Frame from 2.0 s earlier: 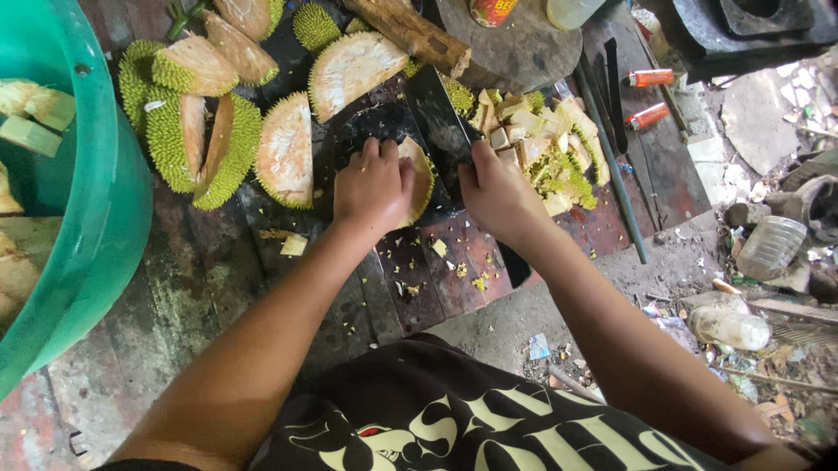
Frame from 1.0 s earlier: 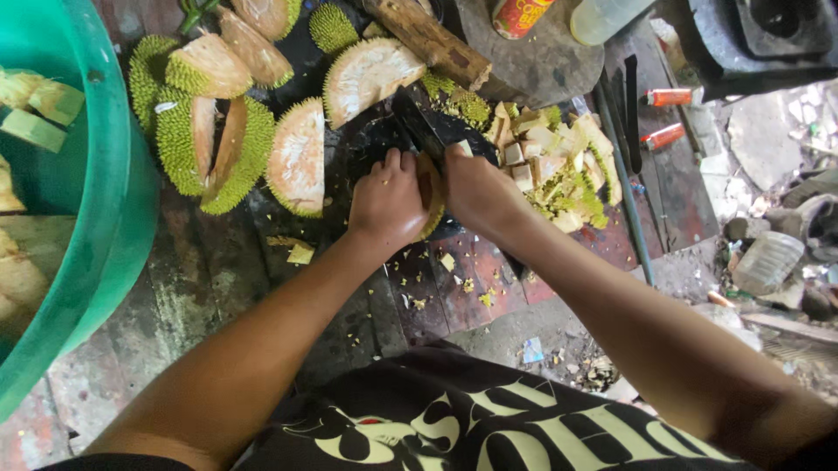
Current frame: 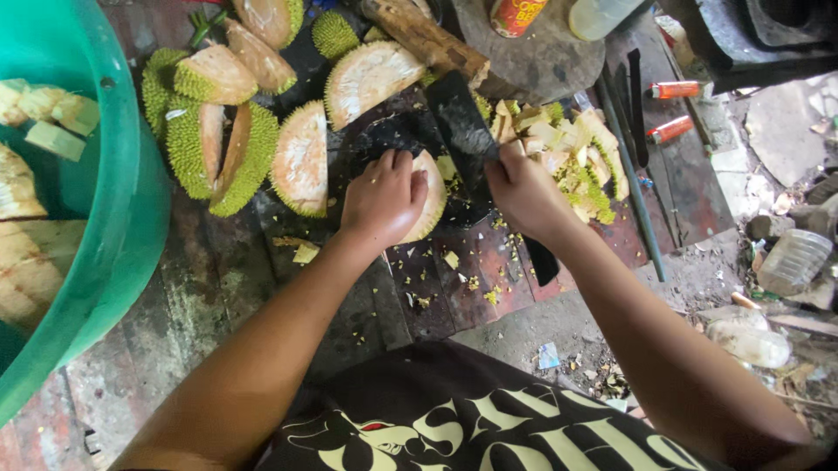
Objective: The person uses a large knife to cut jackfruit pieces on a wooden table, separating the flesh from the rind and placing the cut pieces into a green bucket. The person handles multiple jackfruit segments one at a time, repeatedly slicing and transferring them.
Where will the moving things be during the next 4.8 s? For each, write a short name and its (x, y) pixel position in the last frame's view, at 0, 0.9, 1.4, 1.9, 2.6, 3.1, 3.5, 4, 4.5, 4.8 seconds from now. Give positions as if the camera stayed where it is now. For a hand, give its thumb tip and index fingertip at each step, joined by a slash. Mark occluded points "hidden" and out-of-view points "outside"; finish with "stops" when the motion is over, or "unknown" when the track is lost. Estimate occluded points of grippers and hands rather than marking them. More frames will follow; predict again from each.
large black knife: (478, 154) (436, 147) (457, 157) (477, 184) (457, 175) (451, 169) (423, 142) (452, 157) (459, 186) (440, 170)
left hand: (420, 174)/(406, 169) (421, 173)/(408, 167) (417, 175)/(402, 170) (404, 164)/(389, 165) (403, 166)/(389, 169) (417, 175)/(395, 169) (407, 168)/(396, 165) (408, 165)/(397, 170) (411, 164)/(400, 167) (411, 164)/(400, 157)
right hand: (490, 164)/(501, 170) (451, 183)/(458, 173) (461, 171)/(475, 177) (484, 194)/(499, 195) (467, 185)/(481, 183) (472, 185)/(478, 187) (439, 173)/(445, 167) (452, 164)/(463, 175) (470, 203)/(483, 207) (447, 188)/(455, 183)

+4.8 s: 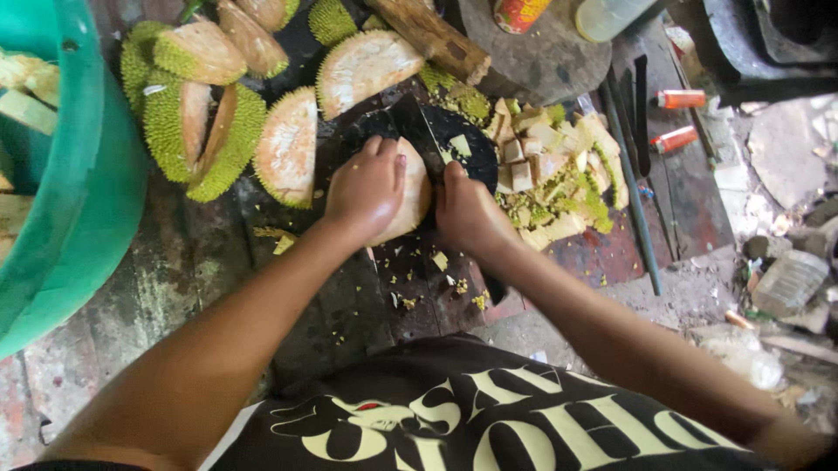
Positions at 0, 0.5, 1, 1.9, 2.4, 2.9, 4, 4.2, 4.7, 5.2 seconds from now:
large black knife: (433, 164) (461, 140) (488, 161) (465, 186) (548, 175) (487, 185) (446, 176) (464, 179) (425, 207) (420, 178)
half-moon jackfruit wedge: (405, 191) (405, 188) (389, 174) (363, 137) (383, 166) (396, 194) (379, 207) (380, 211) (374, 213) (371, 215)
left hand: (403, 156)/(392, 148) (422, 170)/(383, 125) (402, 218)/(371, 145) (387, 179)/(343, 99) (395, 209)/(363, 128) (390, 194)/(372, 168) (377, 208)/(372, 202) (390, 246)/(385, 190) (379, 241)/(377, 198) (371, 245)/(370, 195)
right hand: (440, 183)/(448, 179) (471, 159)/(484, 155) (490, 184)/(505, 183) (473, 216)/(478, 210) (542, 189)/(545, 191) (489, 211)/(499, 210) (443, 185)/(460, 187) (467, 200)/(483, 205) (431, 235)/(450, 237) (433, 207)/(441, 197)

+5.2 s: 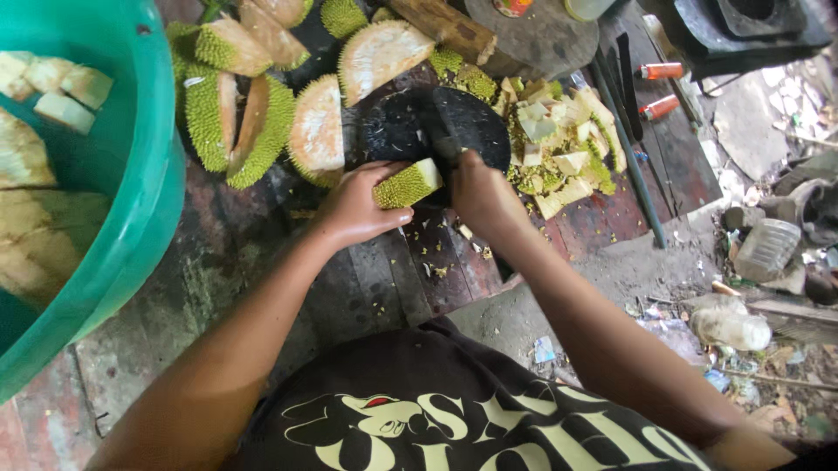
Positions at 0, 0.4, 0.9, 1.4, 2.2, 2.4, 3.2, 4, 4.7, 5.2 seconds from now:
large black knife: (446, 150) (500, 166) (521, 172) (474, 143) (467, 137) (459, 130) (441, 113) (483, 125) (475, 128) (445, 123)
half-moon jackfruit wedge: (406, 186) (393, 163) (421, 149) (423, 167) (434, 165) stops
left hand: (409, 213)/(403, 168) (407, 195)/(392, 147) (443, 165)/(410, 120) (418, 143)/(395, 107) (422, 154)/(412, 114) (420, 156)/(406, 113) (421, 139)/(394, 102) stops
right hand: (460, 176)/(465, 168) (498, 185)/(502, 190) (518, 180)/(522, 186) (482, 153)/(497, 154) (492, 151)/(492, 151) (478, 142)/(479, 140) (456, 135)/(466, 139) (491, 137)/(506, 143) (478, 134)/(497, 143) (456, 132)/(466, 134)

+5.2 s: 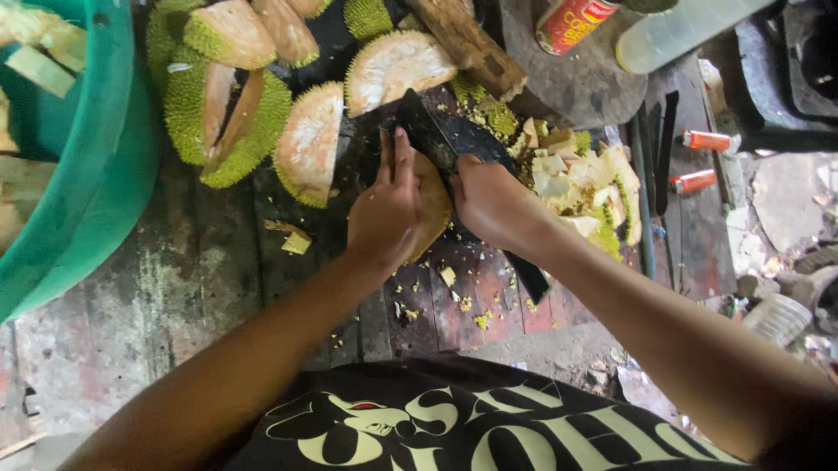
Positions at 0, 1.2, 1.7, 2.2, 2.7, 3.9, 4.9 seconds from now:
large black knife: (446, 164) (447, 177) (530, 183) (475, 204) (464, 207) (459, 185) (543, 189)
left hand: (413, 180)/(394, 129) (416, 180)/(397, 129) (415, 176)/(404, 132) (402, 180)/(376, 150) (410, 182)/(379, 151) (401, 177)/(380, 151) (431, 187)/(375, 135)
right hand: (455, 178)/(467, 180) (464, 217)/(466, 197) (530, 200)/(539, 192) (482, 223)/(498, 221) (490, 232)/(490, 218) (465, 202)/(481, 202) (538, 212)/(555, 202)

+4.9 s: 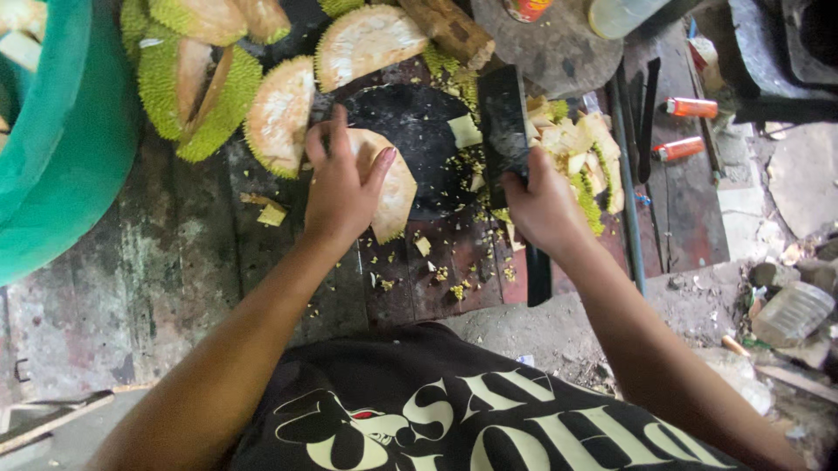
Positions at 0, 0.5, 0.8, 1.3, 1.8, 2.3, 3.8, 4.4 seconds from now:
large black knife: (508, 150) (469, 160) (467, 173) (444, 180) (441, 181) (437, 194) (419, 167) (420, 156)
half-moon jackfruit wedge: (384, 182) (370, 171) (345, 172) (365, 168) (370, 150) (372, 155) (386, 173) (383, 172)
left hand: (394, 151)/(336, 102) (381, 192)/(355, 135) (336, 186)/(345, 136) (343, 160)/(369, 134) (390, 192)/(351, 116) (388, 184)/(355, 126) (386, 152)/(357, 102) (382, 150)/(357, 99)
right hand: (503, 173)/(521, 164) (475, 188)/(494, 184) (470, 196)/(490, 188) (450, 207)/(469, 194) (447, 212)/(464, 203) (438, 220)/(453, 214) (429, 180)/(439, 194) (413, 165)/(424, 169)

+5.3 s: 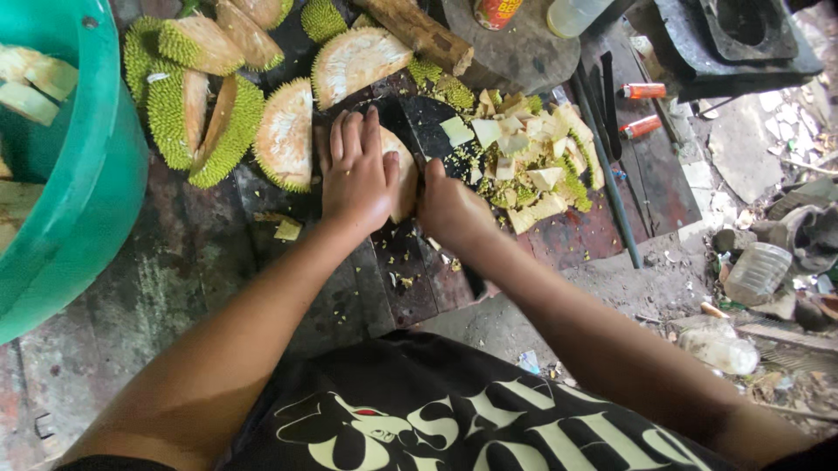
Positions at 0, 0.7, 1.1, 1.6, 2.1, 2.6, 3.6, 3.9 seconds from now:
large black knife: (419, 160) (475, 197) (453, 176) (448, 165) (417, 144) (466, 132) (434, 158) (442, 153)
left hand: (394, 154)/(371, 108) (409, 206)/(383, 132) (406, 196)/(372, 139) (402, 197)/(372, 135) (400, 194)/(373, 143) (401, 191)/(370, 130) (399, 192)/(377, 130) (407, 193)/(378, 131)
right hand: (426, 196)/(440, 182) (478, 210)/(490, 210) (462, 186)/(479, 181) (457, 170)/(470, 172) (443, 165)/(448, 162) (472, 143)/(477, 154) (455, 175)/(458, 172) (444, 160)/(456, 160)

